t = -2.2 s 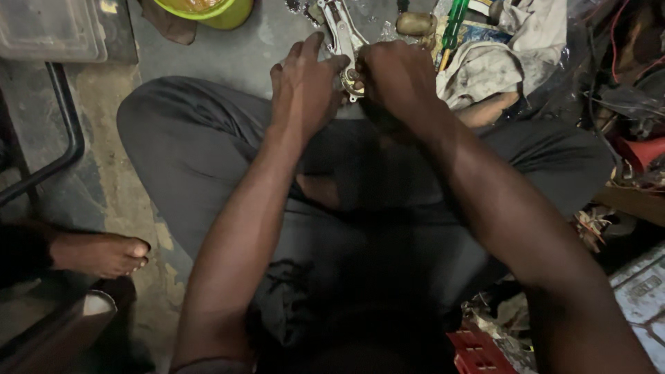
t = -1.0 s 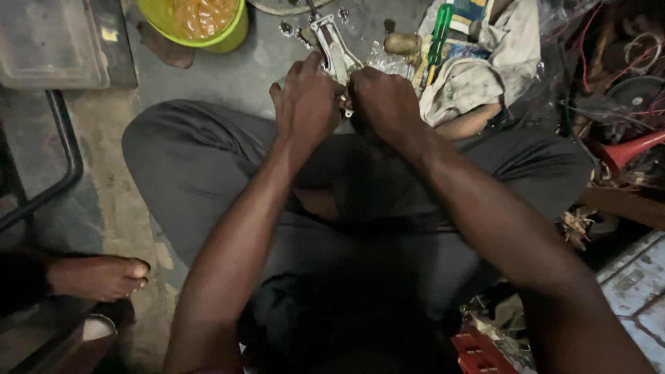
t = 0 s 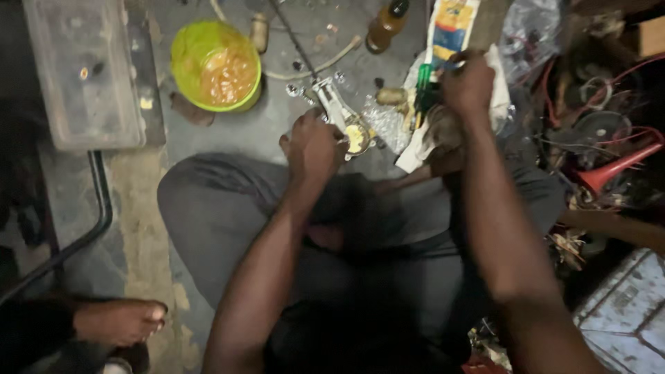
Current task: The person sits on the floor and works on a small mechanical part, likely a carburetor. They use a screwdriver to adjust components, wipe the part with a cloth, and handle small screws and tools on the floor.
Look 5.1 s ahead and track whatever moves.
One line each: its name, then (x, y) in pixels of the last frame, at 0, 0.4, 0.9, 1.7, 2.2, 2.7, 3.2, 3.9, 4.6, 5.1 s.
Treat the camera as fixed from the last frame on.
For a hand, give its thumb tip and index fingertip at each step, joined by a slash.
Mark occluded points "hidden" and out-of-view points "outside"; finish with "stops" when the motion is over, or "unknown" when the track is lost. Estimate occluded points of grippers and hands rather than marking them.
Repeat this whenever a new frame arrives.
green-handled screwdriver: (422, 98) (433, 84) (469, 95) (391, 123) (396, 115) (444, 91) (377, 180) (389, 123) (467, 47) (521, 40)
left hand: (343, 146)/(338, 138) (345, 144)/(341, 138) (342, 143)/(340, 135) (337, 155)/(340, 131) (321, 157)/(339, 133) (335, 155)/(344, 134) (343, 140)/(350, 123) (333, 157)/(346, 135) (337, 156)/(346, 134) (343, 151)/(345, 136)
right hand: (438, 68)/(451, 58) (428, 84)/(448, 74) (468, 63)/(471, 44) (388, 138)/(368, 118) (403, 123)/(382, 106) (438, 100)/(432, 97) (354, 175)/(335, 132) (396, 123)/(377, 119) (458, 63)/(456, 32) (495, 45)/(527, 18)

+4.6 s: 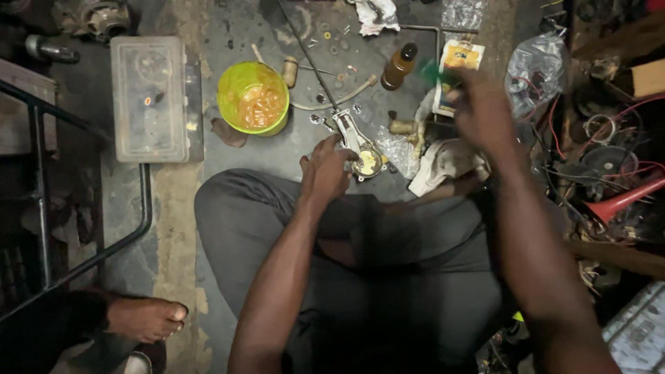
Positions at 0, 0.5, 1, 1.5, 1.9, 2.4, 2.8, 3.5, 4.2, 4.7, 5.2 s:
metal wiper motor assembly with long rod: (359, 154) (360, 156) (361, 154) (360, 148) (363, 152) (360, 157) (374, 162) (389, 185) (387, 187) stops
green-handled screwdriver: (457, 85) (506, 81) (424, 147) (419, 137) stops
T-handle socket wrench: (439, 52) (439, 52) (439, 52) (439, 52) (445, 54) (494, 25) (642, 59) (515, 226) (497, 239) (513, 231) (504, 210)
small clear plastic bag: (463, 14) (463, 14) (463, 14) (463, 14) (463, 14) (461, 37) (479, 114) (446, 118) stops
left hand: (348, 178)/(357, 159) (353, 174)/(356, 161) (356, 176)/(358, 161) (345, 171)/(358, 154) (342, 179)/(357, 154) (337, 180)/(360, 134) (358, 190)/(368, 145) (367, 221)/(385, 164) (361, 223)/(378, 168) (361, 225)/(377, 163) (359, 224)/(377, 161)
right hand: (455, 99)/(453, 74) (489, 85)/(517, 63) (414, 143)/(430, 141) (438, 65)/(439, 58) (436, 63)/(454, 59) (500, 14)/(505, 12) (653, 34)/outside (512, 210)/(508, 203) (511, 244)/(499, 211) (501, 214)/(509, 199) (514, 203)/(514, 178)

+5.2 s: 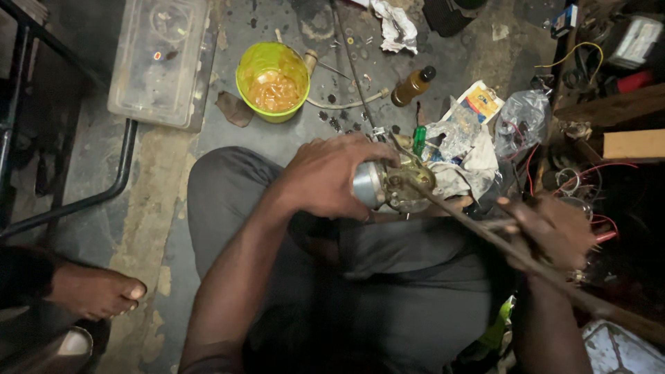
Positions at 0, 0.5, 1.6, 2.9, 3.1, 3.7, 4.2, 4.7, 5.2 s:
metal wiper motor assembly with long rod: (395, 182) (395, 179) (396, 177) (402, 186) (404, 187) (399, 180) (401, 180) (398, 168) (383, 163)
T-handle socket wrench: (504, 228) (497, 222) (485, 223) (479, 246) (484, 262) (471, 246) (467, 254) (586, 133) (486, 132)
left hand: (362, 218)/(392, 157) (361, 216)/(393, 158) (363, 219)/(393, 155) (377, 218)/(398, 165) (377, 222)/(398, 168) (381, 218)/(393, 159) (376, 215)/(396, 156) (373, 202)/(394, 158) (362, 176)/(374, 154)
right hand: (515, 222)/(516, 199) (506, 224)/(516, 198) (503, 215)/(503, 198) (496, 257)/(495, 228) (493, 268)/(497, 230) (484, 252)/(492, 228) (478, 272)/(490, 238) (579, 143)/(565, 140) (502, 109)/(482, 113)

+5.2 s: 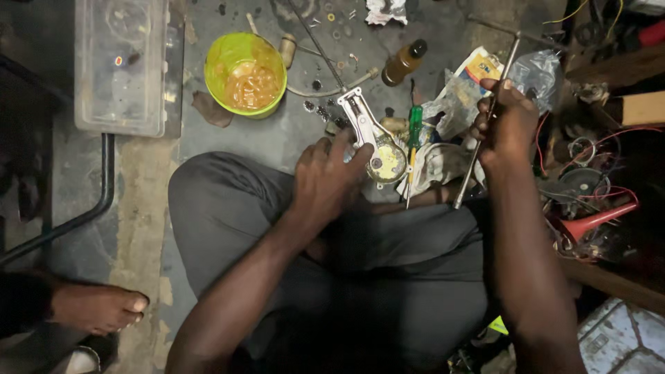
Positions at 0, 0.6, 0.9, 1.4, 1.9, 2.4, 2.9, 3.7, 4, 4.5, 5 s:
metal wiper motor assembly with long rod: (377, 155) (370, 152) (372, 154) (375, 157) (371, 150) (372, 151) (372, 151) (387, 186) (382, 222) (359, 245) (355, 227)
T-handle socket wrench: (490, 109) (460, 125) (444, 129) (440, 134) stops
left hand: (356, 170)/(366, 146) (346, 162)/(361, 145) (345, 176)/(360, 145) (349, 179)/(366, 143) (347, 179)/(362, 143) (345, 173)/(361, 140) (349, 159)/(362, 138) (358, 190)/(380, 171) (347, 239)/(375, 216) (332, 243)/(346, 214) (333, 247)/(331, 196)
right hand: (507, 81)/(486, 87) (459, 108)/(456, 110) (444, 122)/(450, 125) (399, 133)/(411, 111) (372, 169)/(379, 134) (377, 171)/(383, 129) (374, 169)/(384, 130) (412, 167)/(403, 153) (408, 188)/(389, 188) (370, 204)/(358, 202) (383, 194)/(362, 183)

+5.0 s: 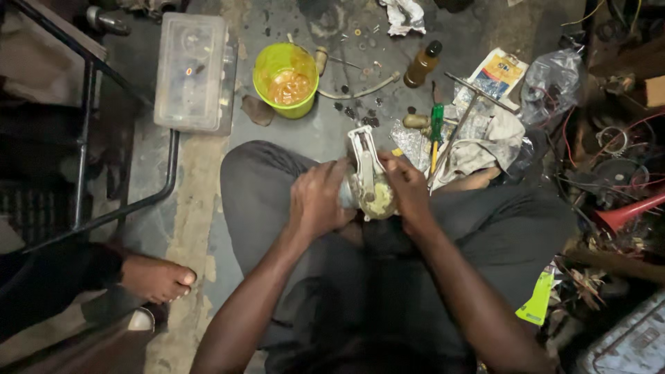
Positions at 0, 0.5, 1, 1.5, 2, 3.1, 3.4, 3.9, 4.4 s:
metal wiper motor assembly with long rod: (369, 190) (380, 181) (396, 153) (372, 158) (353, 149) (366, 141) (376, 128) (371, 125) (373, 131)
left hand: (350, 208)/(346, 158) (356, 204)/(359, 151) (372, 172)/(379, 133) (351, 159)/(362, 133) (343, 135)/(353, 119) (346, 153)/(352, 120) (361, 158)/(372, 95) (355, 156)/(356, 96) (355, 157)/(353, 115)
right hand: (393, 161)/(377, 157) (487, 180)/(474, 169) (604, 314)/(585, 282) (524, 194)/(523, 180) (510, 176)/(512, 163) (473, 155)/(478, 140) (436, 138)/(409, 129) (369, 166)/(371, 157) (374, 170)/(365, 169)

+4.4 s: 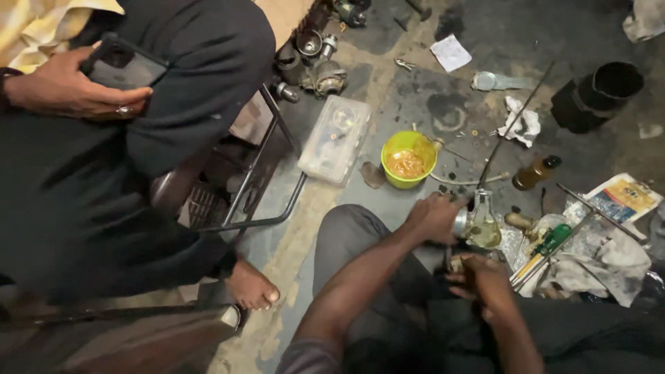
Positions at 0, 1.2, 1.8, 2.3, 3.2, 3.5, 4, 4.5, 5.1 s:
metal wiper motor assembly with long rod: (477, 225) (464, 233) stops
dark wiping cloth: (457, 272) (454, 251) hidden hidden (465, 307) (471, 320) (444, 324) (513, 292) (496, 280)
left hand: (455, 243)/(463, 206) (457, 259)/(459, 250) unknown
right hand: (470, 261)/(460, 258) (477, 296)/(482, 283) (500, 327)/(503, 313) (516, 340)/(516, 324) (470, 338)/(472, 317) (491, 340)/(510, 332) (663, 351)/outside (500, 302)/(520, 277) (477, 291)/(493, 257)

